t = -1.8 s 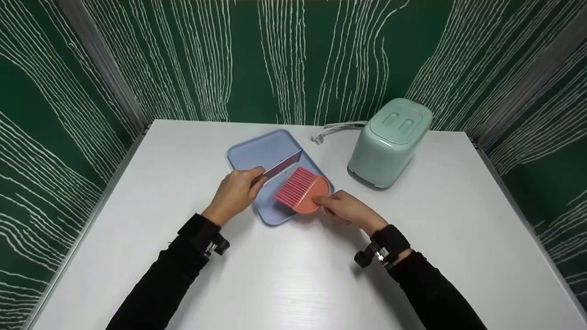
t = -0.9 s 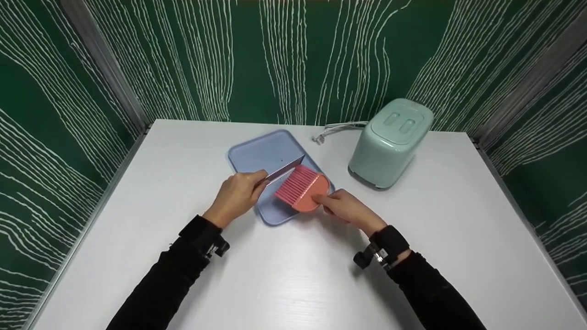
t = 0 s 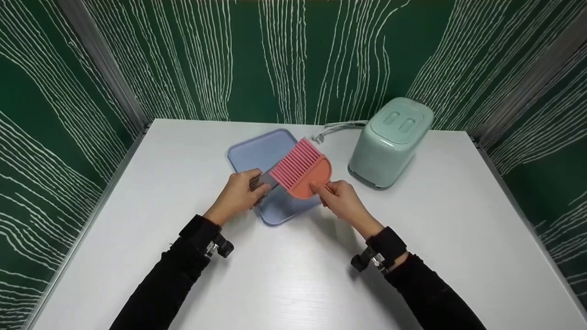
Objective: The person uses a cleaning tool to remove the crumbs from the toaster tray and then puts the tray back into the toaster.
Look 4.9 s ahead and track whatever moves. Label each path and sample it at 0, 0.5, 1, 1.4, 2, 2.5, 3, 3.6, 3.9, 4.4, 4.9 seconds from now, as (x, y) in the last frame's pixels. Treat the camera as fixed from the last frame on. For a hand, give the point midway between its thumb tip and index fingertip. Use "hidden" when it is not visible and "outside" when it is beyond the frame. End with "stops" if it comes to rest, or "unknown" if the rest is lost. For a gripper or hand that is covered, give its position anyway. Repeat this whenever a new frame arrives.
pink and orange hand brush: (304, 171) (297, 173) (317, 165) (318, 168) (317, 166) (319, 169) (321, 171) (310, 180) (298, 188) (303, 184) (303, 185)
metal toaster crumb tray: (268, 178) (264, 183) (276, 171) (276, 171) (277, 170) (279, 171) (281, 172) (275, 167) (278, 167) (285, 166) (286, 166)
right hand: (331, 193) (326, 195) (340, 189) (342, 190) (342, 189) (343, 190) (345, 192) (338, 199) (329, 205) stops

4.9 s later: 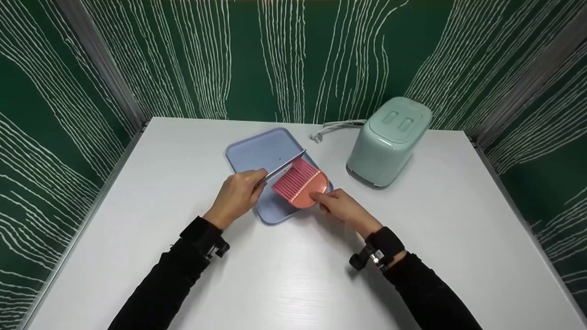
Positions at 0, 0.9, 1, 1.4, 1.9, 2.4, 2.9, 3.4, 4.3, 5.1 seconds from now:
pink and orange hand brush: (302, 184) (300, 186) (300, 186) (304, 184) (308, 181) (322, 178) (348, 184) (342, 220) (332, 226) (332, 225)
right hand: (331, 201) (330, 202) (330, 202) (332, 200) (336, 198) (350, 196) (374, 203) (378, 230) (364, 229) (364, 225)

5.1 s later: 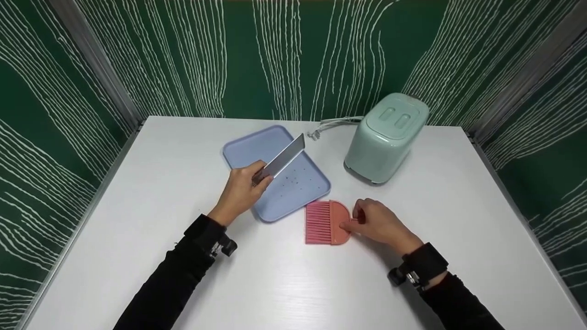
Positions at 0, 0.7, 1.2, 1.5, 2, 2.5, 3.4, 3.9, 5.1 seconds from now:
metal toaster crumb tray: (282, 159) (282, 156) (295, 158) (307, 161) (310, 162) (311, 163) (319, 166) (325, 169) (345, 192)
left hand: (283, 175) (282, 168) (292, 172) (306, 175) (314, 174) (314, 175) (328, 180) (331, 180) (389, 141)
right hand: (361, 222) (355, 212) (334, 198) (321, 191) (320, 186) (318, 187) (326, 186) (331, 190) (352, 209)

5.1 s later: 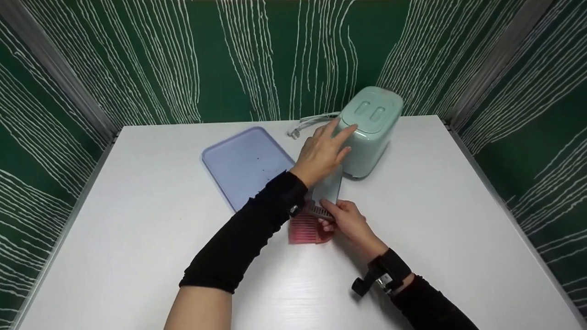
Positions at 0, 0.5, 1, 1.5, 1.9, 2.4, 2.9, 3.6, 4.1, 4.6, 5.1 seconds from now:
pink and orange hand brush: (311, 230) (311, 230) (311, 230) (311, 230) (316, 228) (318, 228) (320, 227) stops
metal toaster crumb tray: (327, 189) (331, 193) (334, 191) (334, 187) (335, 185) (337, 182) (337, 181) (339, 180) (343, 177) stops
right hand: (335, 205) (336, 208) (338, 202) (338, 197) (337, 196) (340, 196) (339, 190) (344, 185) (343, 179) stops

